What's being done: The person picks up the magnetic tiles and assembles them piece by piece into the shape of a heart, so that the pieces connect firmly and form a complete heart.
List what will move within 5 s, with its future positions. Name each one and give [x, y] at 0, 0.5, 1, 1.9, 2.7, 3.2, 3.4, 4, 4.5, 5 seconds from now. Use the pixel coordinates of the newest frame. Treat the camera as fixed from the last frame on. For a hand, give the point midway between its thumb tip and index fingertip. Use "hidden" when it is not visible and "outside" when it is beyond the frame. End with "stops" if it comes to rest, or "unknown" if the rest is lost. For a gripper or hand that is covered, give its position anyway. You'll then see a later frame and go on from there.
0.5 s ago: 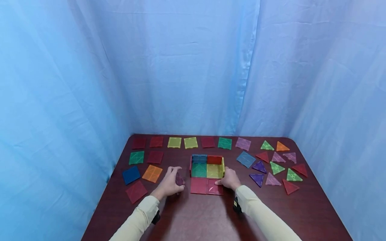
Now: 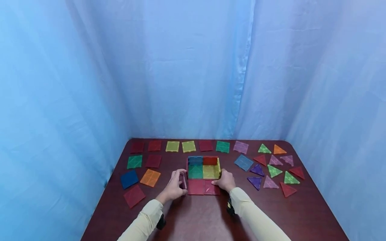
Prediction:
red square magnetic tile: [134, 196] [134, 196] [134, 196] [134, 196] [138, 194] [137, 195] [140, 196] [189, 192] [215, 181] [216, 179]
left hand: [189, 180] [188, 178] [189, 178] [186, 178] [141, 195] [139, 197] [141, 196] [191, 191] [216, 182] [219, 179]
right hand: [218, 176] [217, 175] [217, 176] [216, 175] [217, 175] [220, 165] [222, 158] [217, 154] stops

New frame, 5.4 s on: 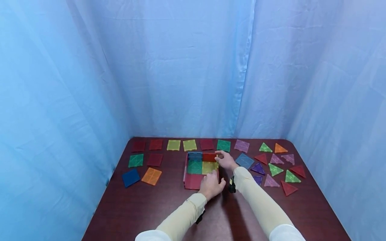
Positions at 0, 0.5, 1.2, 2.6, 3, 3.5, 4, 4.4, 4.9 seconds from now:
dark blue square magnetic tile: [131, 177] [131, 177] [131, 177] [128, 179] [128, 180] [146, 164] [178, 162] [194, 175] [200, 185]
left hand: [222, 177] [222, 179] [163, 161] [133, 178] [132, 179] [150, 162] [182, 160] [199, 173] [204, 183]

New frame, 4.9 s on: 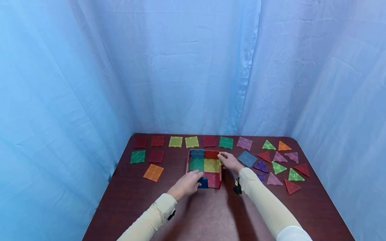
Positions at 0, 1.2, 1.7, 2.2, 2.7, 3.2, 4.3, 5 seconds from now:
dark blue square magnetic tile: [201, 182] [198, 184] [192, 183] stops
orange square magnetic tile: [153, 173] [153, 173] [154, 173] [155, 173] [155, 173] [154, 172] [164, 155] [212, 173]
left hand: [206, 181] [202, 175] [167, 155] [156, 169] [156, 174] [158, 172] [167, 154] [214, 172]

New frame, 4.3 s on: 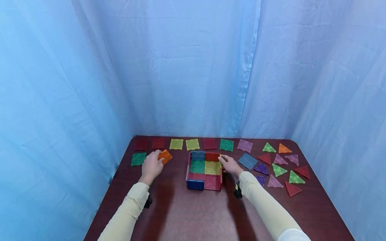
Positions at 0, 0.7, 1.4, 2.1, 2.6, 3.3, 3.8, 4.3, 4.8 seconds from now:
orange square magnetic tile: [165, 157] [213, 175] [217, 188] [215, 187] stops
left hand: [168, 156] [215, 174] [219, 187] [216, 185] [215, 185] [215, 182] [165, 158] [168, 167] [170, 168]

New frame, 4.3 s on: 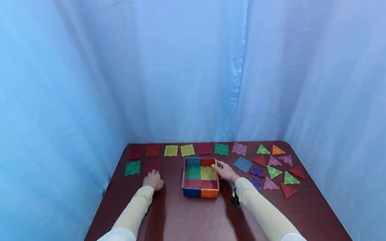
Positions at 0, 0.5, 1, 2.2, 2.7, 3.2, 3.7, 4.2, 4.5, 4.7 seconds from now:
magenta square magnetic tile: [153, 167] [157, 171] [161, 175] [195, 165] stops
green square magnetic tile: [133, 168] [133, 168] [133, 168] [133, 168] [133, 168] [133, 168] [133, 167] [145, 170] stops
left hand: [163, 175] [166, 176] [164, 177] [198, 165] [198, 165] [181, 158] [144, 170] [151, 175] [155, 171] [156, 170]

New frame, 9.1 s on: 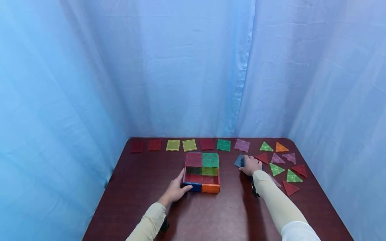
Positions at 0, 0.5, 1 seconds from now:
light blue square magnetic tile: [241, 161] [238, 164] [228, 148]
right hand: [243, 162] [240, 164] [229, 149]

